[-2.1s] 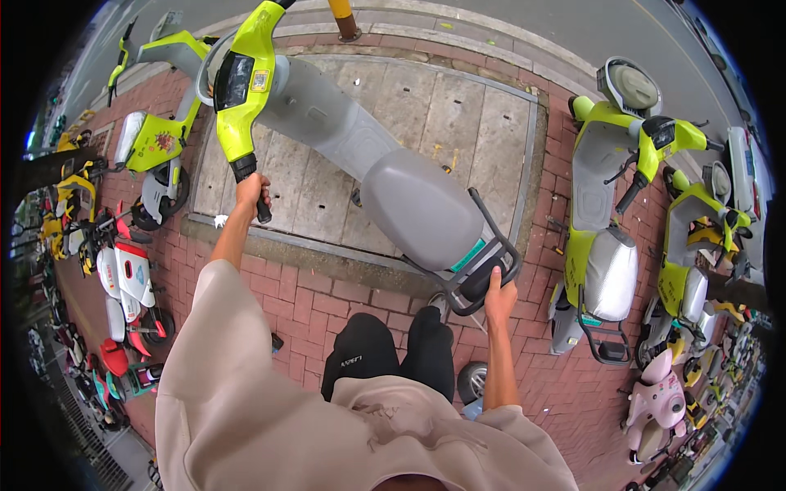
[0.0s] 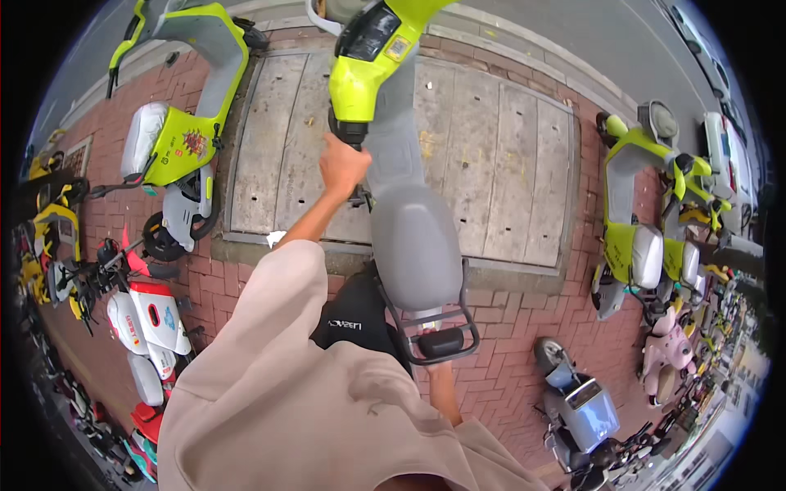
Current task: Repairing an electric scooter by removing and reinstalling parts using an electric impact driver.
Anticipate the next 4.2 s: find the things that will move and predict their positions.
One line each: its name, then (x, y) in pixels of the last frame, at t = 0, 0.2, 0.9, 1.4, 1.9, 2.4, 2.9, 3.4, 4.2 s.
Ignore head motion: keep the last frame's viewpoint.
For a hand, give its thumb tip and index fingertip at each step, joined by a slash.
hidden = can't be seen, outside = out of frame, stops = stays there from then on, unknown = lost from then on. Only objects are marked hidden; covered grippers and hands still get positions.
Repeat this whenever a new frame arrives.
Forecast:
lime-green electric scooter with grey seat: (399, 184) (371, 193) (369, 201) (389, 193) (435, 192) (461, 186) (473, 185) (475, 183) (471, 192)
left hand: (363, 152)/(336, 145) (284, 166)/(268, 161) (247, 185)/(237, 170) (323, 175)/(292, 149) (500, 155)/(474, 110) (577, 130)/(567, 108) (588, 131)/(583, 124) (584, 137)/(577, 119) (293, 177)/(284, 177)
right hand: (443, 289)/(429, 285) (399, 338)/(390, 335) (397, 393)/(388, 390) (427, 347)/(418, 343) (518, 313)/(514, 312) (562, 269)/(557, 266) (576, 252)/(572, 253) (573, 240)/(569, 241) (502, 384)/(496, 388)

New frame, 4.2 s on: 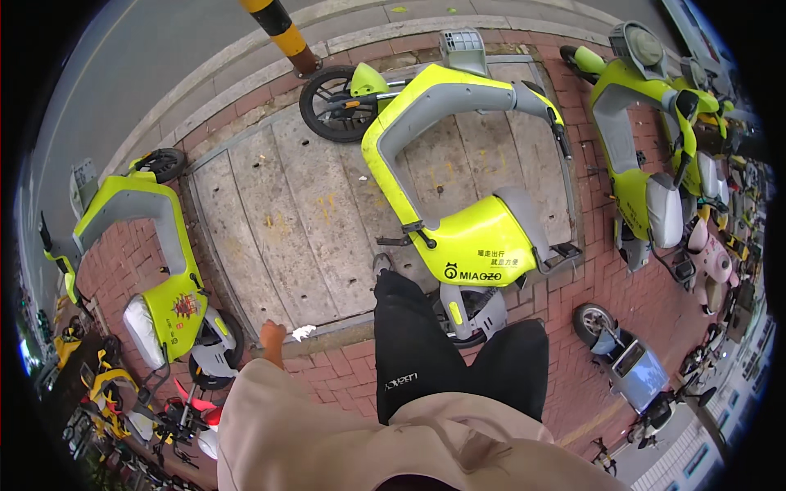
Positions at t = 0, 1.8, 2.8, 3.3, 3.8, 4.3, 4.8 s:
teal cordless impact driver: hidden (437, 434) (438, 421) (440, 430) (373, 374) (326, 265) (351, 238)
black metal scooter part: hidden (457, 460) (444, 434) (422, 471) (369, 452) (357, 371) (309, 306)
left hand: (279, 326)/(273, 326) (432, 429)/(435, 422) (422, 417)/(430, 413) (430, 434)/(438, 427) (352, 373)/(360, 364) (284, 257)/(306, 253) (331, 237)/(347, 237)
right hand: (527, 422)/(524, 423) (394, 480)/(392, 477) (446, 431)/(444, 430) (412, 462)/(412, 462) (351, 437)/(350, 437) (336, 362)/(339, 364) (297, 308)/(297, 311)

